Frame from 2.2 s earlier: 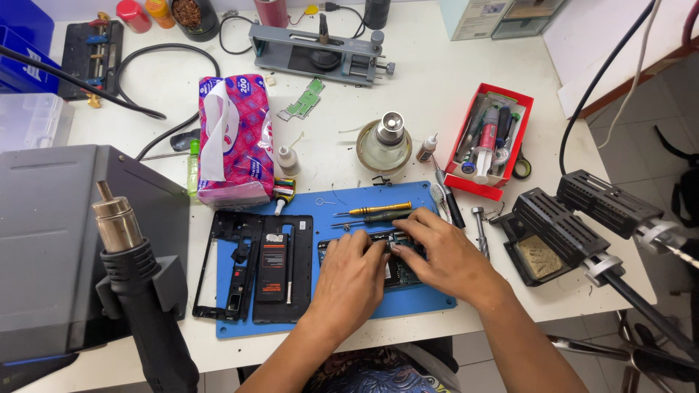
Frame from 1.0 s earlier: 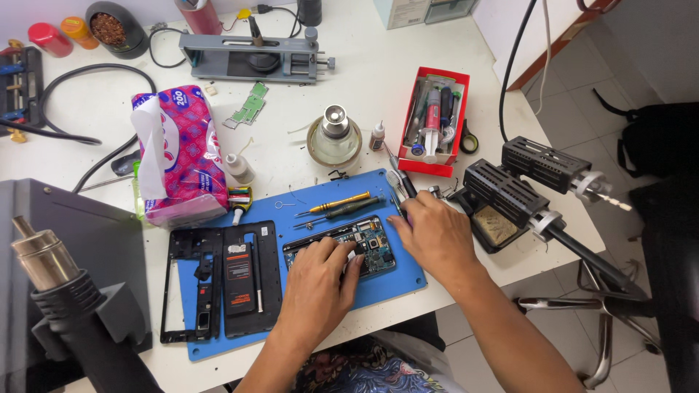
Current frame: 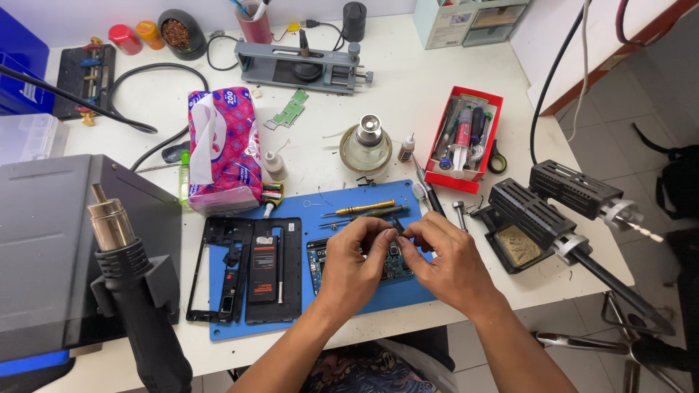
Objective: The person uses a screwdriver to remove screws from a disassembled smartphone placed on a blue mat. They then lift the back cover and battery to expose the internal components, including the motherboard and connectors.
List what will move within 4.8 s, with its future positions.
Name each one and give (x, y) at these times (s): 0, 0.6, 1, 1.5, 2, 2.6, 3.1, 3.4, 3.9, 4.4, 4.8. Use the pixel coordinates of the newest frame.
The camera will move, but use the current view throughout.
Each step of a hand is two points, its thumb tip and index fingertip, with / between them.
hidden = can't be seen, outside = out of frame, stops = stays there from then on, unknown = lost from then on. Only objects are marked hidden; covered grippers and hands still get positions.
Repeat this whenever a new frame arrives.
metal tweezers: (398, 227) (403, 226) (399, 226) (394, 229) (395, 227) (386, 225) (360, 235) (366, 222) (291, 262) stops
left hand: (389, 230)/(392, 230) (386, 260)/(367, 267) (343, 237)/(319, 202) (345, 240)/(330, 261) (356, 246)/(351, 251) (335, 245)/(325, 214) (361, 246)/(370, 248) (362, 235)/(366, 225) (357, 242)/(352, 242) (358, 245)/(357, 244) (364, 242)/(364, 237)
right hand: (398, 238)/(404, 242) (403, 241)/(411, 244) (402, 239)/(409, 243) (397, 241)/(404, 244) (399, 238)/(405, 243) (393, 237)/(400, 241) (368, 257)/(370, 248) (391, 234)/(387, 230) (380, 251)/(384, 218) (380, 253)/(382, 224) (380, 253)/(381, 225)

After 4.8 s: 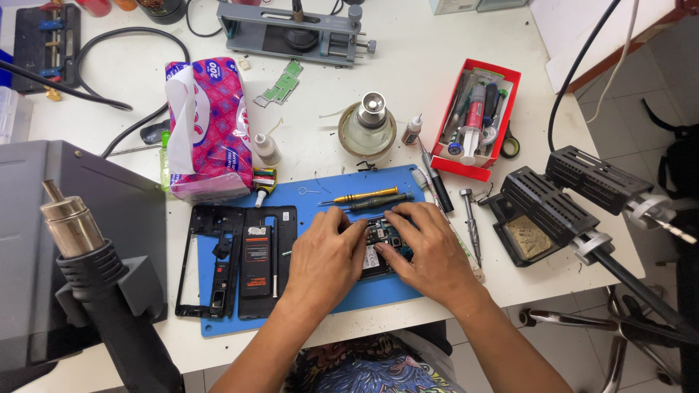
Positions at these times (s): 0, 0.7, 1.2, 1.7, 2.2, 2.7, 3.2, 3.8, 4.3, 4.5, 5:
metal tweezers: (288, 253) (291, 254) (285, 258) (283, 273) (276, 280) (342, 253) (305, 219) (321, 226) (341, 258) stops
left hand: (365, 233)/(364, 228) (365, 234)/(366, 232) (364, 237)/(365, 236) (352, 254)/(350, 255) (348, 262)/(343, 260) (338, 259)/(336, 247) (294, 231)/(304, 211) (303, 238)/(295, 221) (284, 256)/(294, 242) (287, 256)/(297, 243) (291, 255)/(298, 243)
right hand: (381, 244)/(383, 215) (382, 246)/(385, 217) (388, 237)/(385, 213) (382, 221)/(378, 217) (297, 223)/(294, 226) (305, 208)/(296, 209) (340, 215)/(328, 215) (336, 239)/(311, 224) (361, 266)/(355, 255) (361, 268)/(357, 256) (355, 261)/(354, 257)

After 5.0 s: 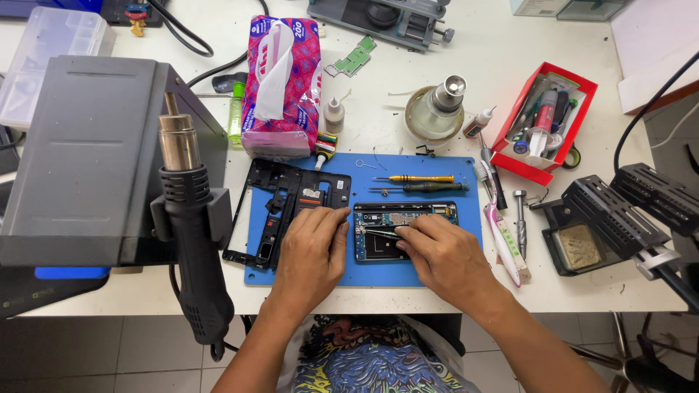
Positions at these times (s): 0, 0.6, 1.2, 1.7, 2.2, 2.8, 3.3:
metal tweezers: (383, 233) (376, 222) (374, 234) (371, 236) (367, 228) (359, 213) (362, 213)
small silver phone component: (360, 229) (360, 229) (360, 229) (360, 229) (354, 226) (335, 216) (339, 216)
left hand: (346, 221)/(353, 211) (316, 218)/(329, 202) (330, 222)/(340, 210) (334, 224)/(342, 213) (322, 223)/(333, 206) (326, 225)/(327, 202) (339, 225)/(337, 202)
right hand: (401, 240)/(399, 237) (391, 226)/(389, 225) (389, 244)/(389, 237) (392, 242)/(392, 238) (387, 236)/(391, 234) (372, 222)/(379, 217) (376, 224)/(378, 214)

